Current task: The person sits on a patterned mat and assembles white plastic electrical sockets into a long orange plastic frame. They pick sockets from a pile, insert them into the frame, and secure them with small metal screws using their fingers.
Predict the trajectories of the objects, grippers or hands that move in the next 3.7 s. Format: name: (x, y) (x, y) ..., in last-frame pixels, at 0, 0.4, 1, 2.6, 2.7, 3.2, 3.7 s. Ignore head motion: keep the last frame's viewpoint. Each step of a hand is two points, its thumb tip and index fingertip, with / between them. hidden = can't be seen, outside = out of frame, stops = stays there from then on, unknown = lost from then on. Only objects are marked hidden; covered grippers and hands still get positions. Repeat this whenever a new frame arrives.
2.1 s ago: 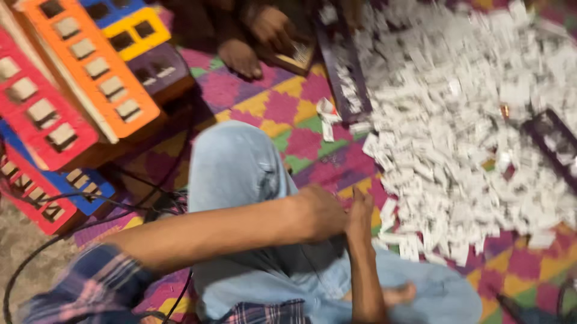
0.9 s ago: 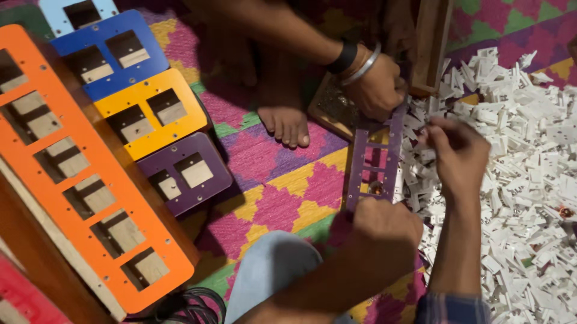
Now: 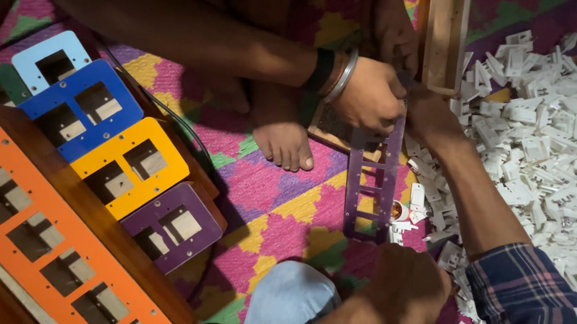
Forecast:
left hand: (428, 299)/(425, 295) (428, 306)/(424, 294) (426, 316)/(424, 298) (437, 287)/(428, 285) (431, 287)/(425, 281) (414, 242)/(410, 236) (412, 238)/(411, 236)
right hand: (396, 106)/(396, 89) (384, 104)/(378, 80) (391, 92)/(388, 85) unknown

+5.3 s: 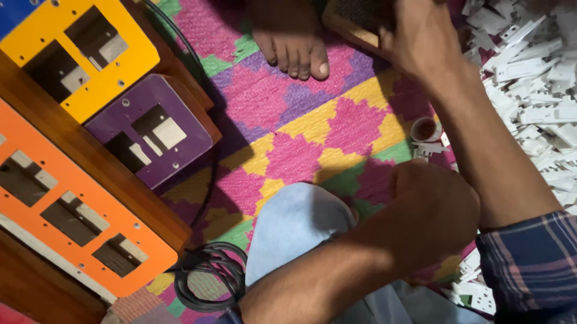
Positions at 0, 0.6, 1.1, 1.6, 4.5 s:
left hand: (453, 217)/(445, 215) (451, 229)/(449, 220) (448, 178)/(446, 171) (426, 62)/(403, 35) unknown

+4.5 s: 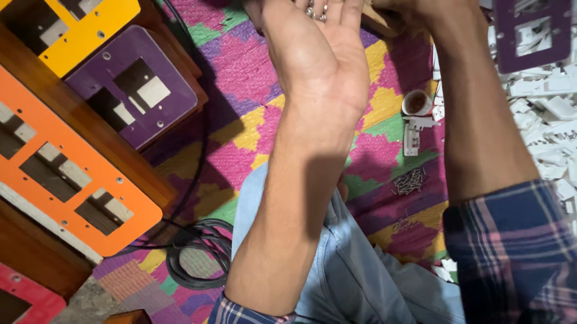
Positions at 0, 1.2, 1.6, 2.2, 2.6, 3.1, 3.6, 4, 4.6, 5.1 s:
long orange plastic frame: (32, 158) (32, 158) (32, 158) (32, 158) (32, 158) (32, 158) (32, 158) outside (442, 286) (340, 111)
long wooden box base: (77, 131) (77, 131) (77, 131) (77, 131) (77, 131) (77, 131) (51, 116) (15, 95) (483, 301) (364, 101)
handful of small metal nuts: hidden hidden hidden (350, 20) (369, 87) (388, 158) (405, 218) stops

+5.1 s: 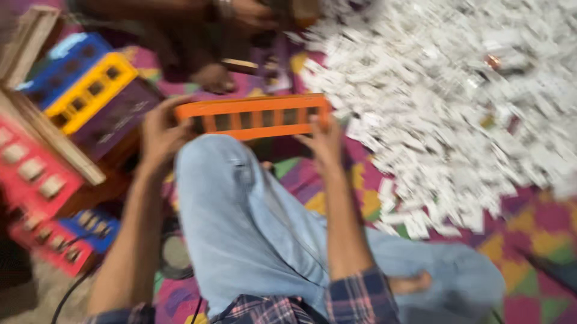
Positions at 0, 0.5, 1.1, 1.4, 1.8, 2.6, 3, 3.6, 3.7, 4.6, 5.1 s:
long orange plastic frame: (255, 118) (211, 138) (182, 94) (224, 68) (296, 96) (437, 151) (364, 84) (374, 87) (374, 89) (417, 145) (405, 137)
long wooden box base: (255, 101) (253, 145) stops
white five-pin socket: hidden hidden (441, 115) (445, 115) (425, 132) (369, 179) (305, 103) (310, 109) (311, 110) (350, 144) (349, 146)
left hand: (187, 121)/(188, 100) (154, 187)/(153, 174) (134, 115)/(129, 85) (198, 91)/(196, 63) (273, 175)/(285, 154) (355, 170)/(374, 150) (294, 97)/(308, 87) (303, 105)/(309, 91) (304, 106)/(310, 90) (344, 148)/(353, 129) (346, 148)/(351, 135)
right hand: (312, 110)/(316, 104) (274, 134)/(280, 123) (432, 120)/(455, 113) (451, 125)/(462, 119) (400, 144)/(412, 137) (378, 190)/(390, 180) (343, 189)/(347, 182) (327, 156)/(323, 147) (330, 155)/(328, 148) (359, 150)/(366, 145) (356, 143)/(366, 147)

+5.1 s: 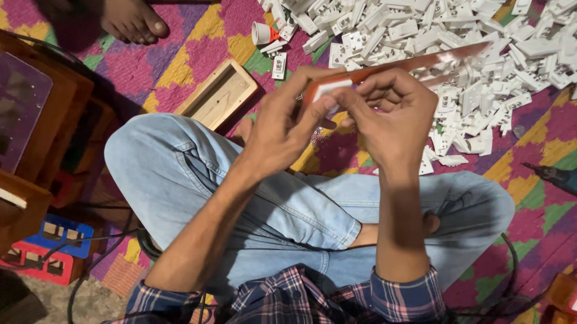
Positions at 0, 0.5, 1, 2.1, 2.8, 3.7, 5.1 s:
long orange plastic frame: (406, 66) (324, 25) (163, 139) (172, 174) (151, 154) (204, 202) (157, 73)
white five-pin socket: (332, 93) (244, 69) (287, 110) (300, 126) (265, 100) (300, 135) (283, 101)
left hand: (329, 98)/(334, 77) (230, 52)/(248, 46) (267, 71)/(298, 80) (297, 90)/(318, 99) (248, 62)/(276, 70) (301, 103)/(331, 104) (285, 75)/(298, 78)
right hand: (341, 86)/(355, 89) (325, 134)/(326, 128) (328, 120)/(331, 112) (335, 123)/(332, 108) (339, 120)/(337, 110) (327, 123)/(337, 102) (385, 99)/(385, 81)

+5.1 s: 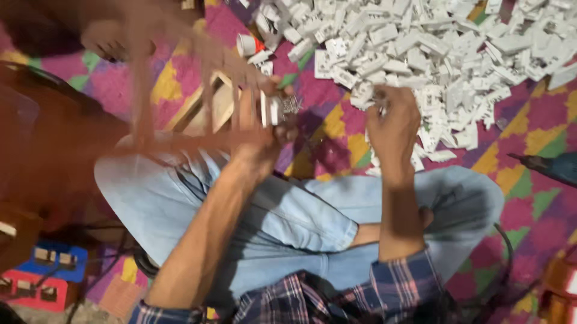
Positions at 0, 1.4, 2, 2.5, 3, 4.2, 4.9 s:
long orange plastic frame: (144, 90) (343, 18) (296, 15) (318, 26) (333, 12) (303, 30) (311, 35)
white five-pin socket: (272, 109) (329, 123) (301, 106) (310, 114) (317, 117) (295, 114) (274, 144)
white rocker switch: (379, 106) (331, 96) (296, 78) (309, 84) (316, 89) (296, 81) (280, 112)
left hand: (272, 84)/(286, 85) (324, 102)/(327, 73) (281, 82)/(286, 57) (288, 91)/(298, 66) (303, 95)/(310, 74) (281, 85)/(296, 66) (258, 103)/(284, 79)
right hand: (372, 100)/(370, 83) (349, 101)/(350, 83) (291, 117)/(294, 107) (297, 111)/(297, 105) (380, 90)/(376, 85) (334, 113)/(336, 109) (328, 116)/(330, 111)

